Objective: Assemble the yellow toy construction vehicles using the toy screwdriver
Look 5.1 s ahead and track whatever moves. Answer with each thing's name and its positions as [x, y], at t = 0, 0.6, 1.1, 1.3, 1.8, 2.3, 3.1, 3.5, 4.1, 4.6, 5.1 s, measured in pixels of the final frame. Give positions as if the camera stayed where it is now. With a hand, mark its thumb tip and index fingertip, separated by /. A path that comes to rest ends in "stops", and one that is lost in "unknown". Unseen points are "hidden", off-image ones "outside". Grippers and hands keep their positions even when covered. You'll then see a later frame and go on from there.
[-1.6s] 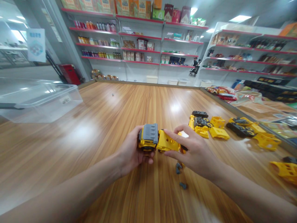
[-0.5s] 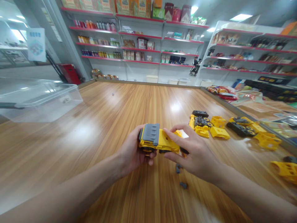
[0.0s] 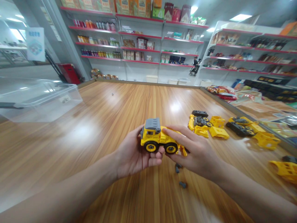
yellow toy truck with gray roof: [156, 138] [163, 131] [156, 134] [153, 132] [153, 134] [155, 135] [165, 142] [163, 138] [165, 135] [161, 125] [161, 124]
flat yellow truck bed plate: [169, 136] [173, 129] [164, 153] [158, 149] [153, 150] [154, 152] [159, 161] [159, 156] [162, 155] [161, 142] [157, 138]
black toy screwdriver: [187, 150] [189, 144] [186, 145] [187, 145] [185, 151] [182, 158] [192, 148] [194, 136] [178, 142] [183, 132] [181, 131]
gray plastic screw: [178, 165] [178, 165] [178, 165] [178, 165] [177, 163] [172, 158] [163, 148] [162, 144] hidden hidden hidden
left hand: [149, 128]/[165, 139] [153, 126]/[155, 146] [157, 130]/[163, 132] [154, 129]/[158, 130] [151, 134]/[158, 132] [154, 136]/[160, 135] [163, 144]/[168, 142] [160, 141]/[168, 138] [166, 145]/[169, 138] [160, 137]/[158, 129] [158, 134]/[158, 130]
right hand: [173, 151]/[165, 131] [171, 142]/[166, 136] [168, 144]/[165, 143] [171, 148]/[173, 150] [179, 161]/[178, 165] [170, 162]/[169, 164] [176, 145]/[173, 143] [189, 138]/[187, 130] [173, 146]/[170, 138] [179, 136]/[176, 123] [180, 137]/[178, 124]

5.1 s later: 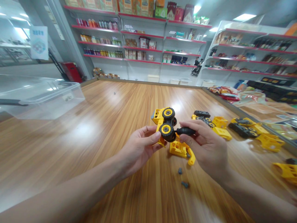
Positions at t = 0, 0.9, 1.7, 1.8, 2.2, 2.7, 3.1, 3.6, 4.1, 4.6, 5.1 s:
yellow toy truck with gray roof: [164, 123] [162, 124] [160, 121] [161, 121] [161, 122] [160, 121] [158, 121] [157, 130] [157, 133] stops
flat yellow truck bed plate: [160, 138] [156, 136] [154, 131] [155, 131] [155, 131] [154, 130] [154, 129] [151, 148] [152, 144] stops
black toy screwdriver: [184, 131] [181, 131] [178, 132] [178, 132] [178, 132] [177, 132] [176, 134] [176, 141] [175, 145] stops
left hand: [161, 133]/[161, 130] [161, 132]/[156, 135] [160, 134]/[150, 133] [160, 135]/[151, 134] [160, 134]/[151, 134] [160, 133]/[150, 134] [160, 133]/[149, 134] [167, 143]/[168, 133] [173, 152]/[171, 142] stops
right hand: [183, 136]/[181, 124] [182, 136]/[178, 126] [180, 136]/[174, 128] [180, 138]/[174, 128] [181, 137]/[175, 126] [180, 138]/[175, 127] [179, 137]/[174, 132] [174, 144]/[169, 140] [173, 149]/[168, 147] [171, 150]/[170, 152] [170, 150]/[172, 156]

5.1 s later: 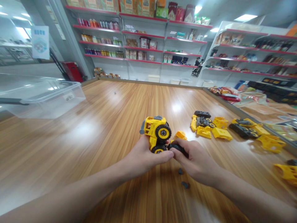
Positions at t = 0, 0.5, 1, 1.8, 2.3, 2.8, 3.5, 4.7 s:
yellow toy truck with gray roof: [157, 133] [156, 133] [148, 127] [152, 130] [153, 127] [160, 127] [164, 133] [159, 130]
flat yellow truck bed plate: [152, 144] [152, 153] [144, 144] [151, 144] [156, 138] [158, 137] [158, 142] [153, 143]
black toy screwdriver: [176, 147] [176, 147] [192, 124] [186, 141] [192, 134] [190, 141] [188, 150] [188, 148]
yellow excavator turret base: [177, 149] [177, 149] [177, 149] [178, 149] [177, 137] [167, 141] [167, 151] [162, 144]
left hand: [175, 152]/[172, 142] [161, 132]/[166, 137] [143, 119]/[160, 126] [158, 127]/[158, 128] [160, 135]/[160, 127] [161, 138]/[162, 128] [166, 144]/[167, 132] [159, 141]/[163, 131]
right hand: [171, 150]/[172, 156] [172, 149]/[174, 157] [191, 127]/[187, 127] [182, 145]/[185, 149] [183, 134]/[183, 137] [177, 139]/[175, 138] [178, 147]/[170, 143] [187, 152]/[190, 155]

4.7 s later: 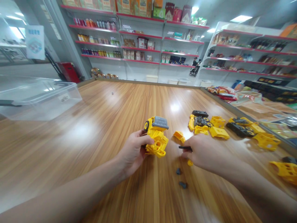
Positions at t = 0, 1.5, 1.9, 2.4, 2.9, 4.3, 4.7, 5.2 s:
yellow toy truck with gray roof: [156, 131] [162, 136] [160, 135] [160, 134] [152, 125] stops
flat yellow truck bed plate: [150, 144] [154, 149] [152, 150] [153, 149] [151, 134] stops
black toy screwdriver: [186, 148] [185, 150] [183, 146] [178, 147] [179, 137] [173, 134] [173, 135] [175, 136]
yellow excavator turret base: [159, 144] [162, 152] [161, 150] [162, 150] [161, 137] [159, 138] [159, 138] [160, 141]
gray plastic screw: hidden [163, 150] [162, 149] [164, 148] [161, 139] hidden hidden hidden
left hand: [156, 142]/[160, 132] [161, 148]/[167, 136] [160, 146]/[165, 134] [162, 145]/[165, 132] [160, 139]/[155, 123] [153, 131]/[152, 122] [153, 132]/[152, 122] [158, 133]/[155, 123]
right hand: [185, 152]/[188, 155] [173, 153]/[171, 149] [176, 149]/[176, 148] [173, 150]/[170, 148] [175, 142]/[174, 135] [179, 138]/[171, 126] [179, 139]/[170, 127] [175, 140]/[172, 129]

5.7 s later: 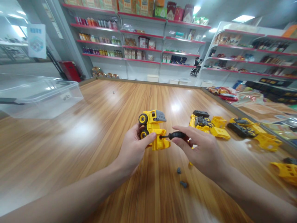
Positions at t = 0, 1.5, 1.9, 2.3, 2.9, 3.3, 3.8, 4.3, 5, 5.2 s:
yellow toy truck with gray roof: [150, 124] [151, 126] [151, 127] [151, 127] [151, 126] [151, 126] [152, 126] [152, 127] [157, 128] [158, 127]
flat yellow truck bed plate: [151, 131] [151, 133] [151, 133] [151, 133] [151, 133] [151, 133] [151, 133] [151, 133] [157, 136] [159, 137]
black toy screwdriver: [175, 136] [174, 137] [173, 140] [173, 143] [173, 139] [172, 138] [173, 139] [174, 138] [180, 136] [182, 136]
yellow excavator turret base: [161, 140] [159, 142] [159, 142] [159, 142] [159, 142] [159, 142] [159, 142] [160, 141] [166, 139] [168, 140]
left hand: [157, 132]/[155, 123] [157, 133]/[154, 125] [158, 133]/[154, 125] [157, 133]/[154, 125] [157, 133]/[154, 125] [157, 133]/[154, 125] [158, 133]/[155, 125] [158, 134]/[156, 125] [166, 144]/[163, 124] [167, 144]/[165, 123]
right hand: [175, 140]/[173, 132] [176, 141]/[171, 132] [173, 144]/[174, 145] [172, 143]/[172, 144] [174, 143]/[172, 139] [175, 142]/[173, 138] [174, 142]/[171, 137] [175, 142]/[170, 133] [179, 138]/[176, 136] [179, 138]/[176, 138]

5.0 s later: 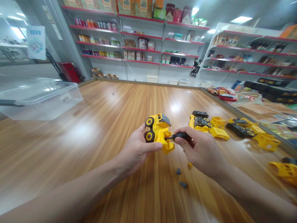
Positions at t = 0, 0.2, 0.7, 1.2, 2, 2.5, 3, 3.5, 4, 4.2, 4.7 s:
yellow toy truck with gray roof: [156, 128] [158, 128] [157, 128] [160, 134] [162, 131] [157, 135] [153, 131] [159, 133] [160, 135] stops
flat yellow truck bed plate: [157, 137] [158, 137] [158, 136] [156, 150] [162, 141] [154, 149] [150, 143] [161, 147] [164, 150] [164, 151] [161, 150]
black toy screwdriver: [180, 136] [181, 136] [182, 136] [179, 164] [178, 157] [180, 144] [190, 132] [188, 144] [190, 131] [192, 130] [190, 131]
yellow excavator turret base: [166, 140] [167, 141] [167, 140] [164, 150] [171, 142] [162, 143] [152, 134] [161, 138] [163, 142] stops
yellow excavator arm with bucket: [189, 163] [189, 163] [189, 163] [189, 163] [189, 163] [189, 163] [189, 163] [187, 147] [182, 130] [183, 127] [179, 130]
left hand: [165, 144]/[163, 124] [167, 145]/[164, 124] [164, 139]/[163, 126] [158, 134]/[162, 132] [166, 142]/[156, 125] [158, 136]/[158, 132] [147, 130]/[145, 124] [151, 135]/[155, 131] [158, 150]/[162, 144] [162, 152]/[165, 145] [166, 153]/[162, 150]
right hand: [178, 138]/[175, 136] [178, 139]/[176, 138] [180, 137]/[177, 136] [173, 155]/[161, 138] [169, 144]/[179, 153] [168, 152]/[172, 149] [182, 132]/[187, 134] [183, 144]/[192, 149] [181, 129]/[185, 132] [180, 129]/[187, 130] [177, 133]/[178, 133]

